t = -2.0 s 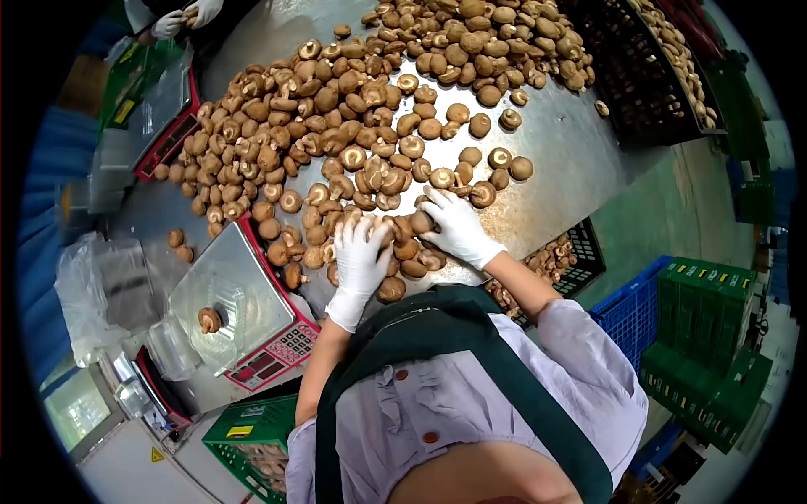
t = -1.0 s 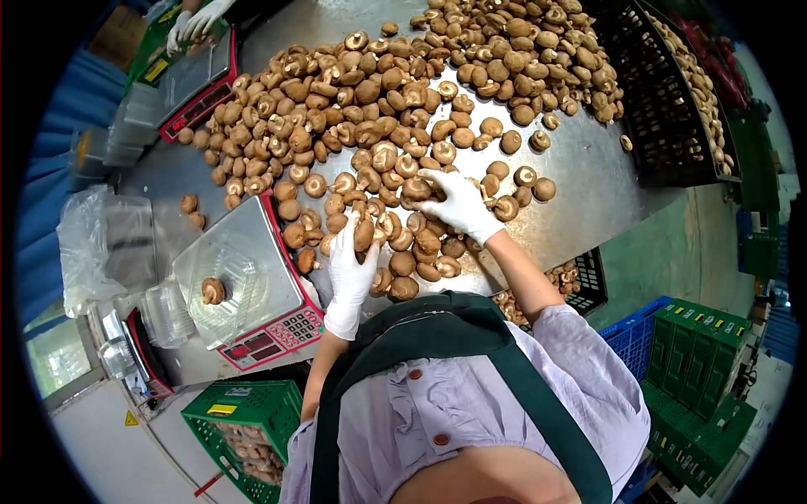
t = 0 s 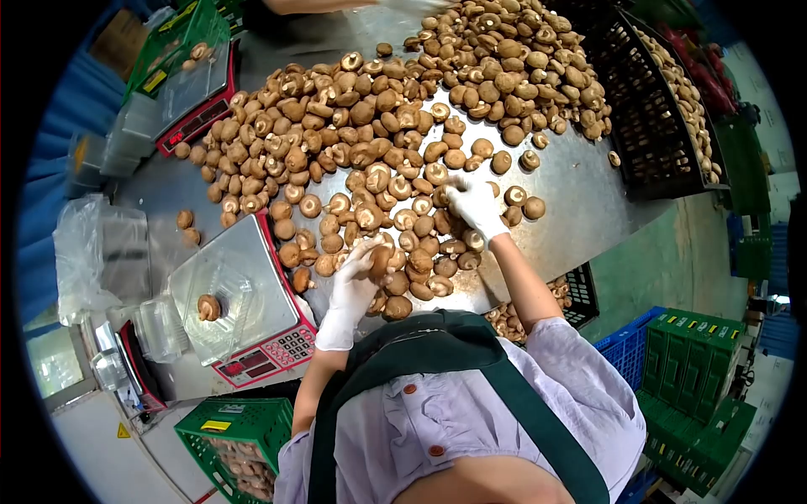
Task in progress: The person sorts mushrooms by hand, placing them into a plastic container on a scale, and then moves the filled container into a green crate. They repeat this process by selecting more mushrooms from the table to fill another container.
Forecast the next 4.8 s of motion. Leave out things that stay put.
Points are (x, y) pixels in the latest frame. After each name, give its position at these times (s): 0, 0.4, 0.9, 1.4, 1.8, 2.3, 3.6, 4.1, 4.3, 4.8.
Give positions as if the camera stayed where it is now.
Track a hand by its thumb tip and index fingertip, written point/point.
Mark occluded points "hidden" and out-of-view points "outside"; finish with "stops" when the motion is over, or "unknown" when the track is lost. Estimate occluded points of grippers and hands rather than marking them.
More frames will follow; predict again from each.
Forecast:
brown shiitake mushroom: (380, 262) (384, 290) (387, 290) (390, 289) (386, 293) (398, 291) (388, 291) stops
brown shiitake mushroom: hidden (437, 183) (416, 229) (397, 255) (397, 265) (411, 267) (403, 269) (408, 276) (408, 275) (404, 268)
tan shiitake mushroom: hidden hidden (455, 158) (455, 158) (448, 151) (438, 191) (399, 231) (408, 242) (408, 244) (398, 232)
left hand: (363, 263)/(378, 240) (383, 262)/(394, 251) (421, 253)/(406, 218) (392, 263)/(393, 239) (389, 266)/(389, 243) (396, 246)/(416, 251) (381, 241)/(403, 238) (388, 244)/(415, 248) (387, 242)/(416, 249) (392, 245)/(406, 239)
right hand: (445, 189)/(444, 182) (449, 173)/(441, 167) (433, 217)/(426, 206) (464, 180)/(460, 176) (441, 161)/(443, 142) (445, 198)/(441, 202) (420, 240)/(416, 234) (425, 240)/(421, 240) (438, 239)/(428, 237) (446, 233)/(442, 230)

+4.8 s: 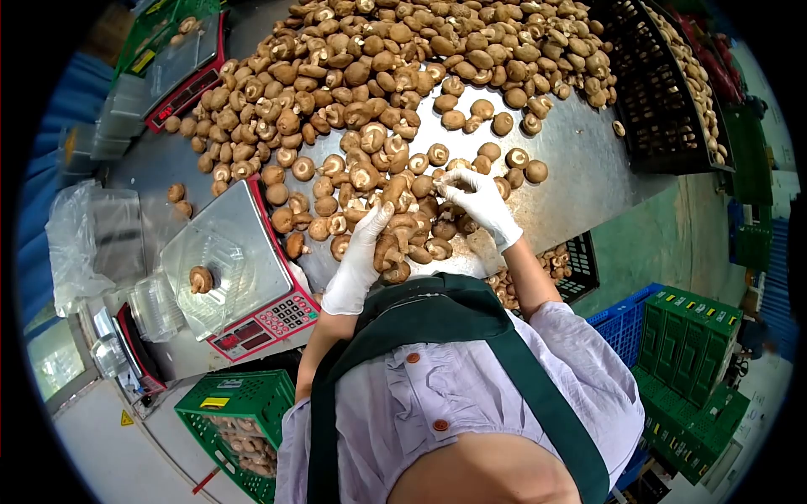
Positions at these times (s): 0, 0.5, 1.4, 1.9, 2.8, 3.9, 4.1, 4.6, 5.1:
tan shiitake mushroom: (395, 192) (402, 204) (217, 260) (226, 251) hidden (221, 261) stops
left hand: (387, 205)/(403, 199) (406, 217)/(396, 190) (222, 277)/(195, 253) (230, 244)/(223, 231) (252, 239)/(243, 225) (347, 229)/(326, 212) (349, 220)/(327, 201) (306, 226)/(292, 211) (230, 269)/(215, 248)
right hand: (445, 193)/(441, 190) (420, 206)/(414, 195) (426, 194)/(430, 187) (494, 135)/(503, 124) (506, 119)/(512, 108) (400, 148)/(396, 126) (402, 148)/(399, 136) (404, 156)/(411, 136) (409, 159)/(404, 140)

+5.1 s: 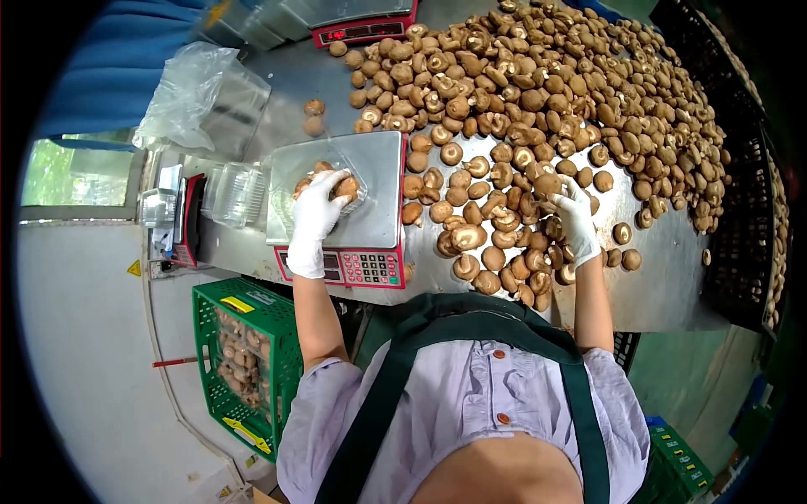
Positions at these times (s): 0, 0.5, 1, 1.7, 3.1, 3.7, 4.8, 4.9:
tan shiitake mushroom: (344, 188) (320, 191) (469, 223) hidden (455, 242) (446, 242) (438, 250) (421, 250)
brown shiitake mushroom: (546, 185) (543, 191) (535, 208) hidden hidden hidden hidden hidden
left hand: (348, 199)/(345, 173) (312, 209)/(311, 200) (465, 233)/(465, 212) (478, 207)/(491, 206) (454, 212)/(471, 213) (445, 213)/(460, 211) (446, 223)/(450, 215) (427, 222)/(432, 212)
right hand: (549, 196)/(550, 178) (561, 195)/(543, 178) (542, 187)/(536, 180) (498, 230)/(502, 214) (517, 184)/(524, 167) (493, 186)/(496, 164) (532, 231)/(527, 197) (534, 229)/(532, 195)

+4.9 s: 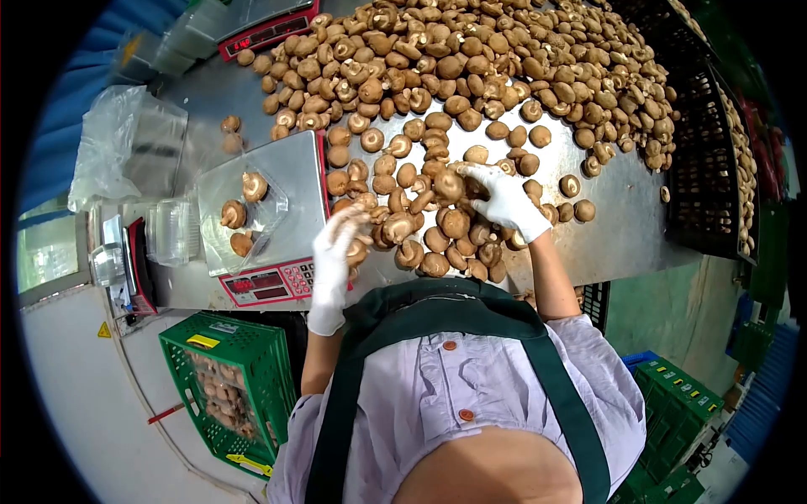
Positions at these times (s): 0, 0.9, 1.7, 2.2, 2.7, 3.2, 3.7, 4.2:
large brown shiitake mushroom: hidden (406, 228) (404, 218) (439, 201) (257, 229) (240, 214) stops
left hand: (354, 220)/(358, 208) (405, 197)/(391, 183) (330, 209)/(349, 197) (430, 229)/(403, 185) (271, 211)/(259, 197) (384, 223)/(381, 200) (416, 261)/(445, 239) (434, 239)/(431, 225)
right hand: (471, 201)/(462, 166) (447, 197)/(446, 182) (407, 232)/(405, 207) (458, 182)/(430, 185) (490, 198)/(500, 174) (470, 238)/(475, 213) (499, 214)/(501, 207) (549, 216)/(551, 209)

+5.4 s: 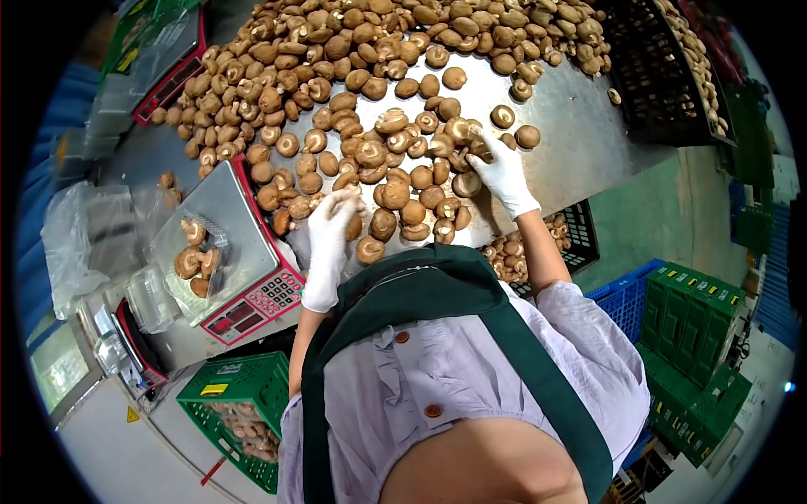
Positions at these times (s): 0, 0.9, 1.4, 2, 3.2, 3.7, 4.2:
brown shiitake mushroom: hidden (449, 166) (437, 169) (421, 179) hidden hidden hidden
round brown shiitake mushroom: (352, 227) (373, 226) (381, 227) (381, 226) (326, 223) (329, 219) hidden
left hand: (352, 200)/(356, 193) (357, 190)/(376, 192) (377, 199)/(378, 174) (381, 208)/(366, 163) (337, 228)/(317, 208) (305, 227)/(323, 202) (355, 256)/(310, 217)
right hand: (469, 161)/(476, 127) (453, 173)/(444, 175) (434, 180)/(435, 154) (424, 183)/(422, 161) (427, 170)/(427, 157) (417, 177)/(415, 162) (482, 78)/(494, 76)

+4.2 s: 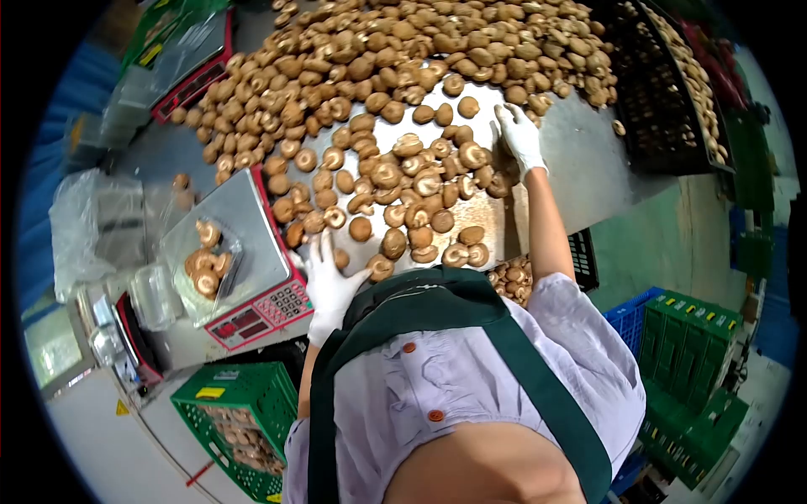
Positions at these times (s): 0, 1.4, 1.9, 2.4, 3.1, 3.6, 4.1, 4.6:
bunch of shiitake mushrooms: (426, 189) (548, 261) (538, 277) stops
left hand: (366, 273)/(325, 232) (540, 290)/(544, 237) (403, 218)/(395, 172) (418, 261)/(417, 213) (496, 263)/(510, 250) (344, 206)/(322, 182) (366, 198)/(352, 174) (445, 205)/(447, 178)
right hand: (495, 109)/(505, 107) (567, 248)/(560, 230) (552, 178)/(559, 168) (499, 192)/(508, 183) (525, 233)/(529, 221) (402, 180)/(398, 173) (544, 245)/(554, 239) (558, 208)/(563, 202)

